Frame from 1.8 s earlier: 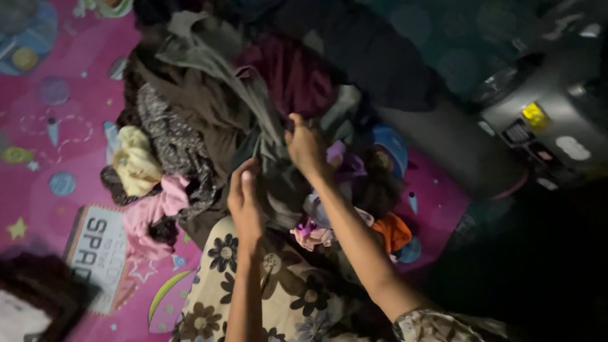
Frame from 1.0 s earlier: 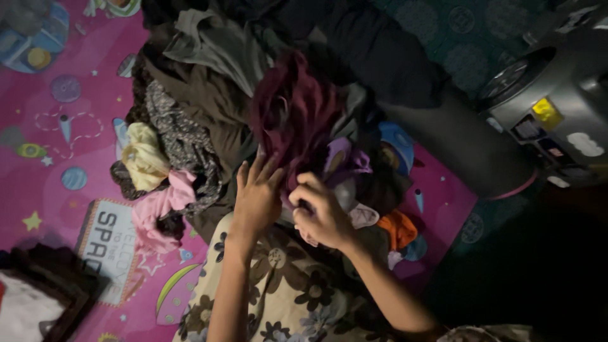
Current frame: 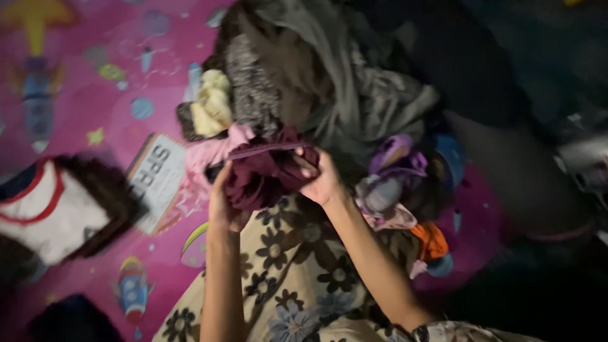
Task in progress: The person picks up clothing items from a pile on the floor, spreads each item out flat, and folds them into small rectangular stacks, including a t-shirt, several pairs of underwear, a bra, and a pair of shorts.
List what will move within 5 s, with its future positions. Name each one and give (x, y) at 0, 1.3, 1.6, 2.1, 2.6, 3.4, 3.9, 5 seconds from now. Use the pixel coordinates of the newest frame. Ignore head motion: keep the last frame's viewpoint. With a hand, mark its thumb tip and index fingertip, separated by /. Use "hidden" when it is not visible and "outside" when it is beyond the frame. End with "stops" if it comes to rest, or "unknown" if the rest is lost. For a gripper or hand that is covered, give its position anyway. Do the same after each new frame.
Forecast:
maroon underwear: (268, 171) (184, 265) (166, 282) (132, 282) (156, 268) (140, 277) (130, 274) (167, 266)
left hand: (227, 165)/(244, 159) (97, 286)/(109, 283) (66, 316)/(76, 316) (138, 284)/(139, 277) (120, 305)/(124, 292) (79, 341)/outside outside/(52, 330) (125, 337)/(126, 329)
right hand: (306, 147)/(302, 155) (172, 256)/(172, 260) (196, 243)/(189, 229) (148, 275)/(155, 267) (143, 257)/(145, 254) (137, 222)/(136, 213) (128, 224)/(104, 216) (192, 223)/(184, 221)

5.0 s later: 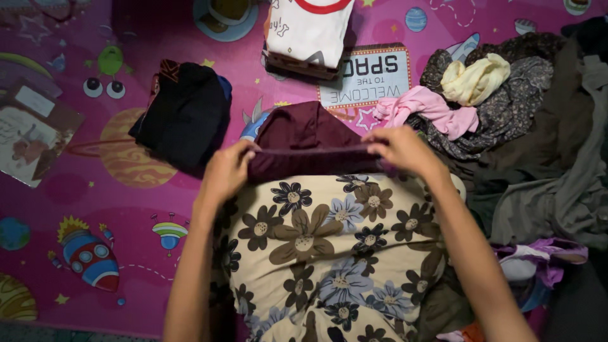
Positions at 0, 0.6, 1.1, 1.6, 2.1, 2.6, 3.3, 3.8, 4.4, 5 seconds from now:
maroon underwear: (309, 144) (305, 117) (306, 107) (312, 115) (311, 114) (300, 123) (320, 129) (312, 132) (304, 136) (304, 134)
left hand: (252, 154)/(255, 148) (247, 91)/(245, 90) (257, 95)/(253, 91) (314, 140)/(303, 101) (313, 124)/(312, 104) (295, 108)/(285, 103) (291, 114)/(295, 106) (290, 122)/(286, 108) (276, 116)/(275, 116) (282, 131)/(269, 122)
right hand: (372, 150)/(367, 141) (348, 90)/(347, 86) (355, 86)/(355, 73) (327, 144)/(327, 114) (318, 142)/(322, 110) (309, 125)/(305, 106) (353, 118)/(352, 113) (334, 119)/(331, 114) (325, 106)/(327, 106) (314, 121)/(321, 108)

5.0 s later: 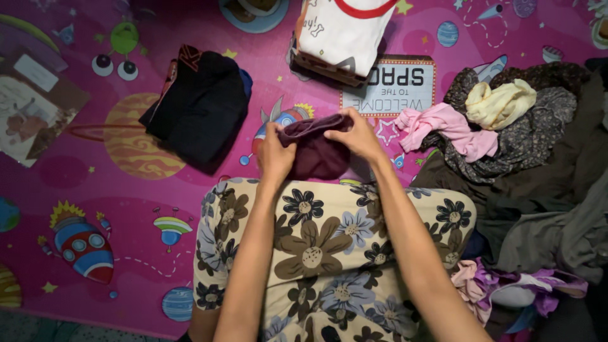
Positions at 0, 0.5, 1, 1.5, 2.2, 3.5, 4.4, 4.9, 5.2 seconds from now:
maroon underwear: (315, 147) (322, 149) (254, 122) (217, 106) (212, 99) (214, 93) (209, 95) stops
purple and white bra: (527, 290) (527, 290) (527, 290) (527, 290) (527, 290) (527, 290) (527, 290) (527, 290) (531, 336)
left hand: (292, 142)/(280, 131) (297, 138)/(285, 121) (218, 134)/(197, 125) (203, 134)/(163, 123) (206, 148)/(198, 143) (223, 125)/(193, 95) (426, 173)/(427, 166) (518, 248)/(516, 240) (534, 282)/(533, 275)
right hand: (327, 135)/(336, 121) (333, 131)/(331, 125) (276, 86)/(284, 93) (239, 84)/(236, 62) (253, 84)/(256, 76) (229, 113)/(231, 70) (453, 200)/(453, 188) (525, 285)/(531, 279) (526, 318)/(574, 339)

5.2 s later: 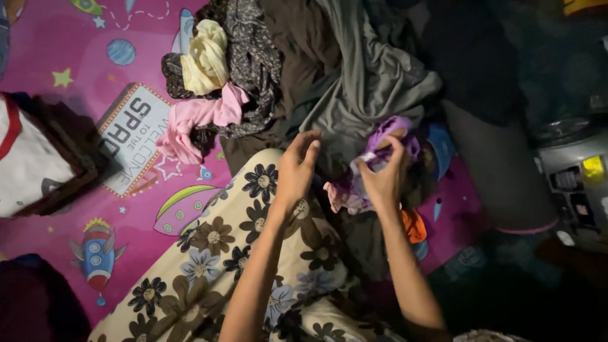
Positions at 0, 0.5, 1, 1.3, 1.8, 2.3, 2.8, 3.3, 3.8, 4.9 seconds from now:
pale peach-pink underwear: (342, 198) (342, 198) (342, 198) (342, 198) (390, 192) (299, 172) (172, 185) (134, 220) (117, 233) (110, 240)
purple and white bra: (385, 157) (374, 148) (374, 146) (379, 144) (371, 125) stops
left hand: (315, 143)/(318, 134) (338, 190)/(326, 192) (342, 196)/(327, 186) (345, 190)/(330, 182) (341, 182)/(340, 178) (217, 151)/(231, 151) (79, 234)/(92, 227) (109, 266)/(109, 266) (134, 236)/(123, 226) (31, 296)/(43, 278)
right hand: (358, 157)/(386, 136) (353, 151)/(363, 126) (369, 163)/(369, 146) (363, 177)/(360, 171) (351, 194)/(354, 170) (329, 155)/(320, 152) (164, 159)/(159, 155) (163, 196)/(161, 176) (147, 228)/(149, 226) (136, 184)/(145, 180)

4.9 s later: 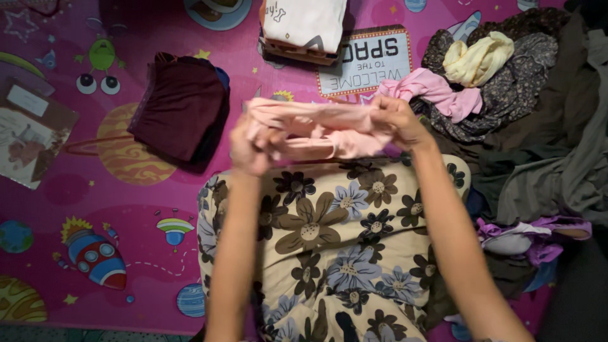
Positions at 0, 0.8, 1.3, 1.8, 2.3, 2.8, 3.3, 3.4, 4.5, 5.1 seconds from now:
pale peach-pink underwear: (318, 128) (318, 136) (334, 122) (328, 93) (341, 96) (345, 71) (332, 92) (336, 99) (339, 131) (334, 122)
left hand: (246, 106)/(269, 106) (265, 89)/(282, 98) (316, 120)/(311, 131) (290, 126)/(281, 128) (311, 143)/(300, 154) (294, 140)/(287, 129) (287, 133)/(280, 138) (290, 133)/(288, 140) (328, 134)/(333, 113) (283, 106)/(285, 98)
right hand: (371, 113)/(373, 115) (348, 134)/(350, 141) (383, 139)/(390, 133) (385, 102)/(396, 93) (391, 111)/(394, 83) (405, 88)/(409, 73) (394, 100)/(401, 92) (393, 104)/(401, 91) (369, 111)/(360, 86) (402, 86)/(391, 82)

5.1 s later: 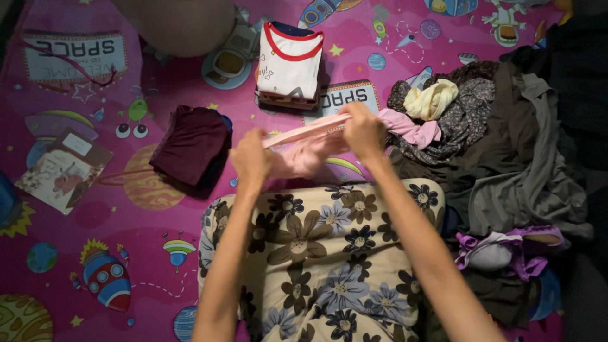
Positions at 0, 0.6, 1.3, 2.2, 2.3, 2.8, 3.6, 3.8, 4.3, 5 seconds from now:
pale peach-pink underwear: (304, 149) (300, 148) (305, 134) (302, 147) (301, 147) (299, 150) (297, 125) (300, 134) (300, 150) (304, 155)
left hand: (261, 137)/(263, 131) (248, 135)/(250, 129) (236, 150)/(234, 131) (267, 135)/(266, 132) (287, 134)/(289, 131) (268, 142)/(268, 135) (258, 139)/(254, 131) (232, 150)/(231, 136) (223, 159)/(233, 147) (243, 186)/(245, 166)
right hand: (350, 116)/(342, 113) (343, 147)/(337, 130) (378, 102)/(369, 96) (332, 142)/(328, 124) (310, 147)/(302, 120) (307, 128)/(300, 113) (352, 94)/(349, 93) (388, 90)/(388, 88) (389, 116)/(379, 116) (367, 128)/(365, 127)

